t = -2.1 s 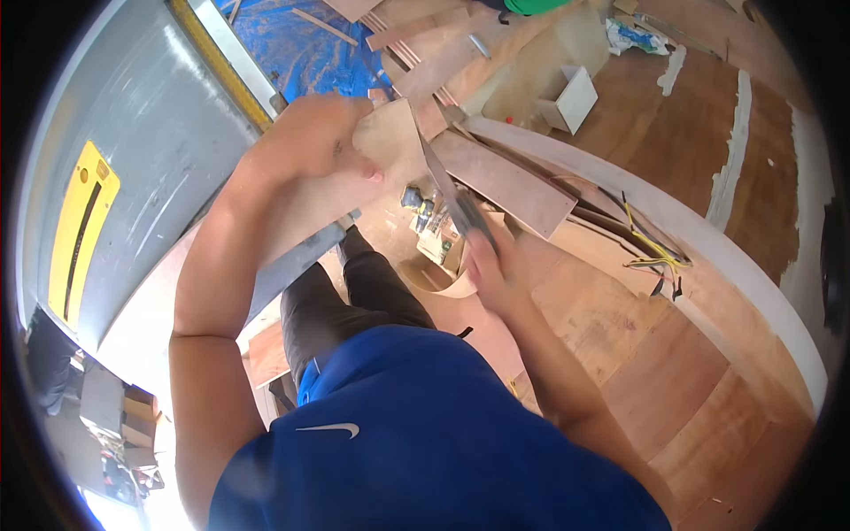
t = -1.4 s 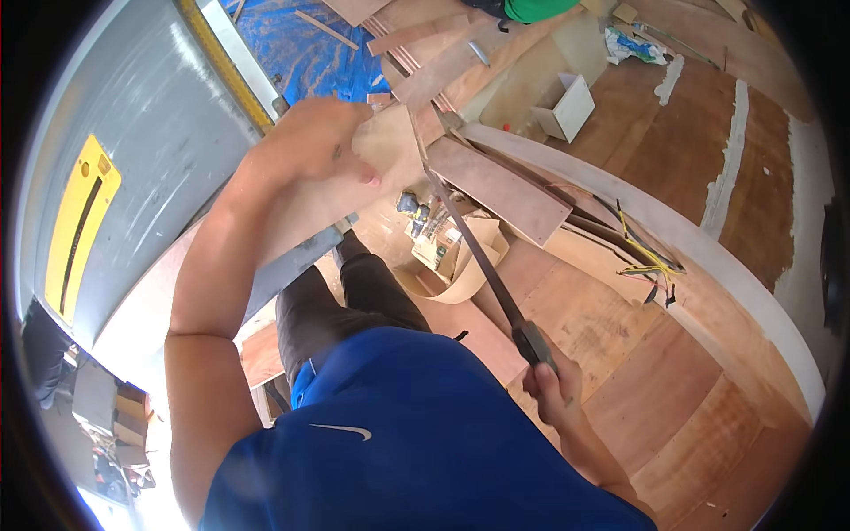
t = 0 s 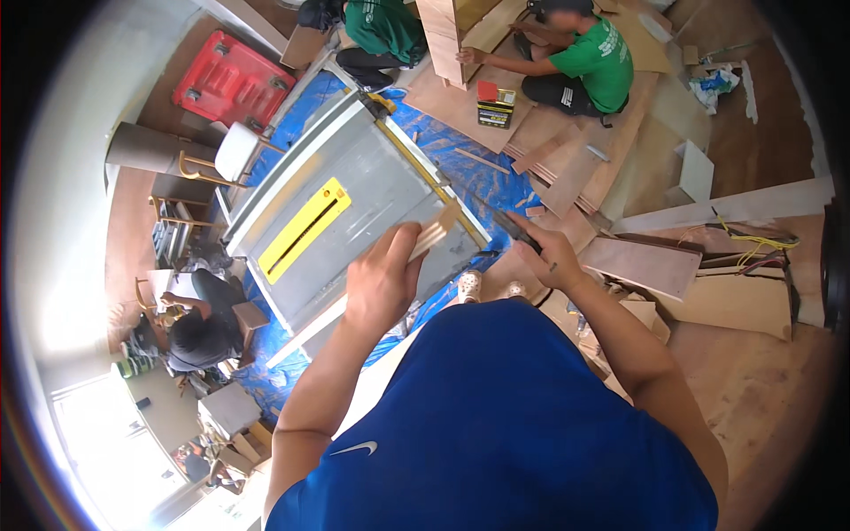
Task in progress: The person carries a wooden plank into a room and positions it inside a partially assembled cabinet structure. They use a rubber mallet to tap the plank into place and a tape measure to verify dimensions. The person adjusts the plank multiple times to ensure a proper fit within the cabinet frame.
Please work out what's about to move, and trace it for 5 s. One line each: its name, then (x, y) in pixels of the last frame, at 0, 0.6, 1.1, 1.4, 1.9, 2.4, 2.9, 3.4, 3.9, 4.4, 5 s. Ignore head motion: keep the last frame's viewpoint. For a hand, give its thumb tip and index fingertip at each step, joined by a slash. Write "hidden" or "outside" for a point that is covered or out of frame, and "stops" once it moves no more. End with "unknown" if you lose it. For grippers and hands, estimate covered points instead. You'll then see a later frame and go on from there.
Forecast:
long plywood plank: (348, 303) (409, 289) (412, 287) (417, 283) (399, 304) (348, 325) (471, 235) (576, 123) (571, 87) (592, 52) (631, 22)
hand saw with dark handle: (498, 216) (568, 286) (568, 274) (548, 241) (557, 237) (408, 250) (509, 228) hidden hidden hidden hidden
left hand: (426, 252)/(420, 230) (479, 257)/(484, 234) (477, 261)/(482, 234) (476, 259)/(481, 236) (482, 276)/(485, 248) (351, 305)/(337, 287) (488, 171)/(471, 184) (588, 53)/(572, 69) (582, 58)/(568, 68) (595, 26)/(583, 40) outside/(611, 12)
right hand: (519, 247)/(517, 212) (577, 330)/(577, 298) (584, 329)/(582, 297) (547, 274)/(546, 253) (574, 265)/(570, 240) (415, 278)/(394, 270) (613, 255)/(614, 246) (653, 100)/(655, 100) (695, 212)/(697, 216) (709, 168)/(708, 173) (712, 26)/(711, 32)

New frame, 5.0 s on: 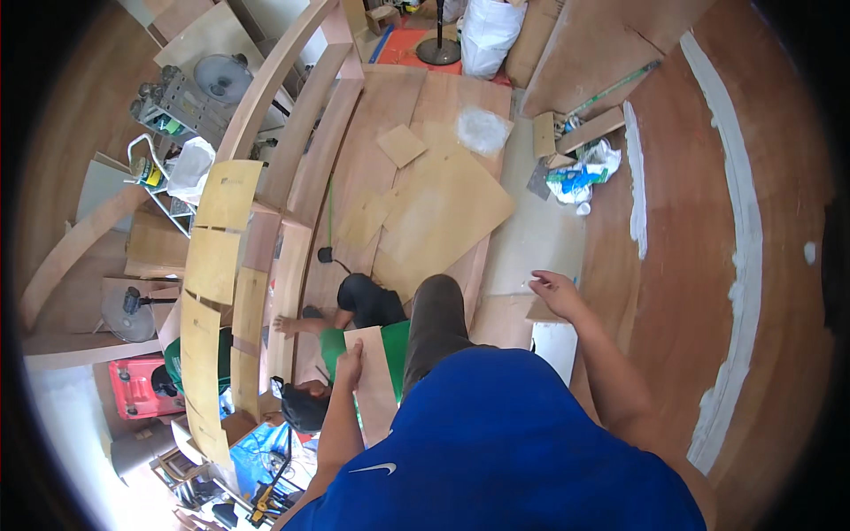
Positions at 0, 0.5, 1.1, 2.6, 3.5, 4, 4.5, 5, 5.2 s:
long plywood plank: (373, 385) (368, 232) outside outside outside outside outside outside outside
left hand: (357, 340)/(355, 352) (357, 176)/(350, 199) outside outside outside outside outside outside outside
right hand: (530, 285)/(534, 275) (571, 209)/(575, 216) (525, 87)/(527, 94) outside outside outside outside outside outside

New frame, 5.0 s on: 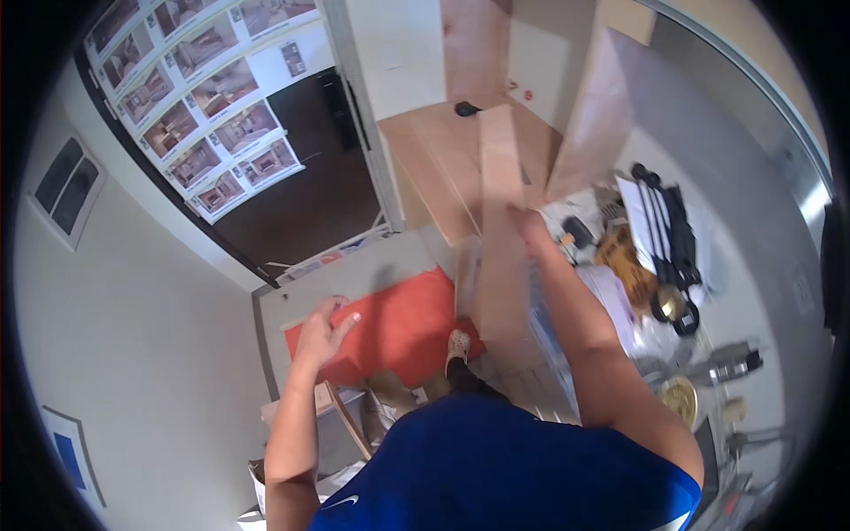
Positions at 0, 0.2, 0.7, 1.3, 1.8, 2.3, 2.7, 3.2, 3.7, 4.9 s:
long plywood plank: (502, 239) (522, 212) (528, 174) (527, 185) (537, 186) (532, 176) (531, 175) (539, 177) (511, 149) (466, 151)
dark door with photo sheets: (246, 133) (246, 133) (246, 133) (282, 108) (283, 107) (284, 107) (289, 104) (276, 90) (272, 117) (188, 194)
left hand: (359, 319)/(344, 304) (346, 199)/(332, 184) (362, 56)/(351, 57) (353, 55)/(346, 65) (351, 57)/(345, 66) (350, 56)/(344, 66) (350, 58)/(346, 66) (355, 65)/(348, 75) (313, 89)/(306, 100) (200, 231)/(195, 226)
right hand: (508, 206)/(512, 216) (533, 179)/(534, 185) (529, 173)/(538, 189) (526, 197)/(531, 214) (531, 197)/(537, 222) (527, 190)/(533, 210) (526, 196)/(536, 207) (543, 200)/(542, 204) (517, 163)/(522, 176) (474, 159)/(480, 171)

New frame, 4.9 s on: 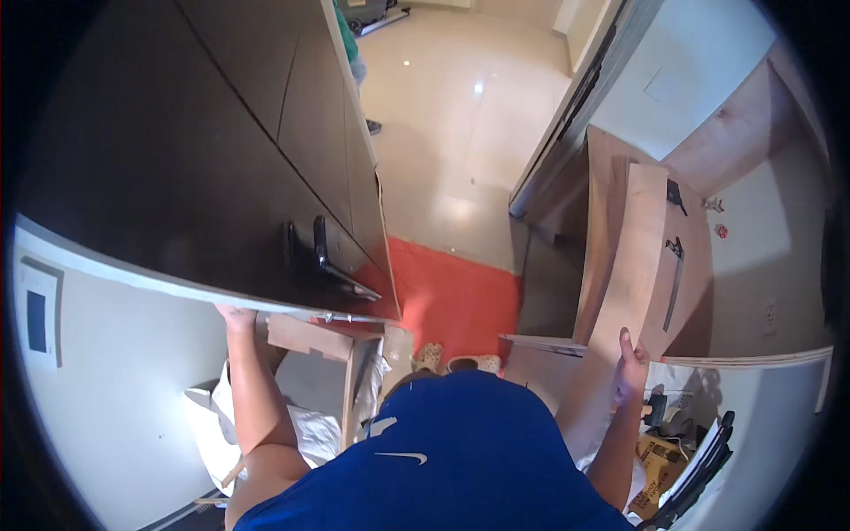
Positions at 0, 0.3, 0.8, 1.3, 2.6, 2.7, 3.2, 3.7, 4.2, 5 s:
long plywood plank: (624, 305) (612, 304) (616, 299) (614, 309) (629, 394) (631, 403) (638, 450) (683, 453) (710, 450) (679, 429)
dark door with photo sheets: (232, 173) (214, 148) (212, 150) (229, 157) stops
left hand: (247, 275)/(240, 260) (232, 274)/(214, 258) (227, 271)/(210, 258) (160, 296)/(155, 273) (500, 423)/(501, 403) (508, 434)/(508, 414) (537, 471)/(532, 457) (557, 449)/(550, 438) (542, 433)/(531, 422) (485, 421)/(473, 408)
right hand: (627, 333)/(622, 336) (615, 328)/(608, 334) (619, 323)/(611, 335) (618, 330)/(610, 335) (612, 424)/(605, 420) (614, 437)/(607, 431) (613, 490)/(613, 475) (644, 489)/(643, 473) (674, 491)/(676, 472) (670, 459)/(666, 450)

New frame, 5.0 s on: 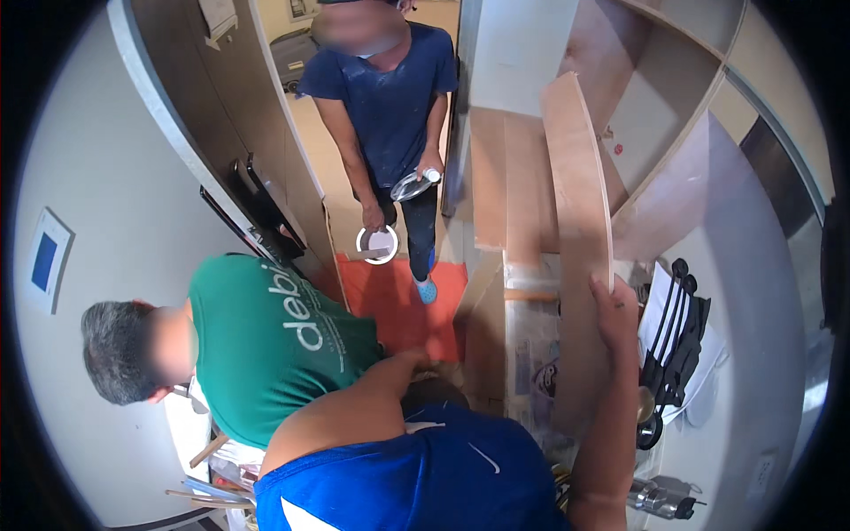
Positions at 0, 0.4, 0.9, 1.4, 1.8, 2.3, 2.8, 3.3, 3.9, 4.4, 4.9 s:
long plywood plank: (584, 246) (579, 271) (580, 287) (580, 278) (585, 268) (626, 238) (671, 222) (659, 223) (672, 232) (650, 242) (627, 205)
left hand: (436, 369)/(424, 362) (440, 361)/(428, 355) (440, 355)/(431, 349) (503, 305)/(492, 305) (505, 300)/(494, 299) (503, 297)/(504, 288) (505, 305)/(505, 296) (617, 146)/(631, 167) (673, 104)/(707, 139) (564, 141)/(553, 134) (415, 192)/(400, 183)
right hand: (595, 278)/(592, 282) (589, 286)/(585, 293) (584, 296)/(584, 303) (590, 284)/(585, 293) (589, 290)/(587, 297) (633, 278)/(625, 276) (675, 277)/(658, 275) (682, 282)/(662, 278) (672, 285)/(649, 283) (669, 275)/(644, 279) (652, 247)/(634, 262)

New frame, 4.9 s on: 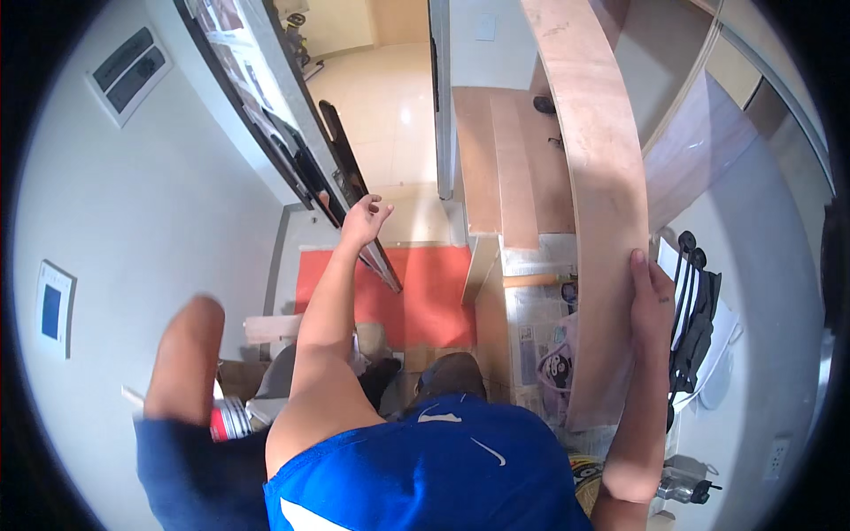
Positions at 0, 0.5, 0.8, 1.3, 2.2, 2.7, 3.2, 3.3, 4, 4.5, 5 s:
long plywood plank: (608, 199) (567, 140) (531, 126) (535, 199) (534, 184) (563, 148) (538, 100) (550, 78) (644, 2) (666, 5) (678, 9)
dark door with photo sheets: (286, 106) (286, 106) (293, 127) (291, 147) (288, 180) (250, 155) hidden hidden hidden hidden hidden
left hand: (391, 208)/(377, 201) (413, 199)/(405, 185) (377, 215)/(370, 206) (425, 233)/(425, 221) (439, 213)/(442, 211) (403, 185)/(396, 188) (532, 74)/(540, 84) (550, 55)/(558, 65) outside outside outside
right hand: (639, 251)/(623, 262) (600, 184)/(587, 195) (566, 187)/(565, 195) (543, 237)/(543, 251) (533, 246)/(528, 268) (563, 202)/(566, 222) (538, 151)/(541, 171) (551, 121)/(559, 131) outside outside (720, 71)/(731, 44)

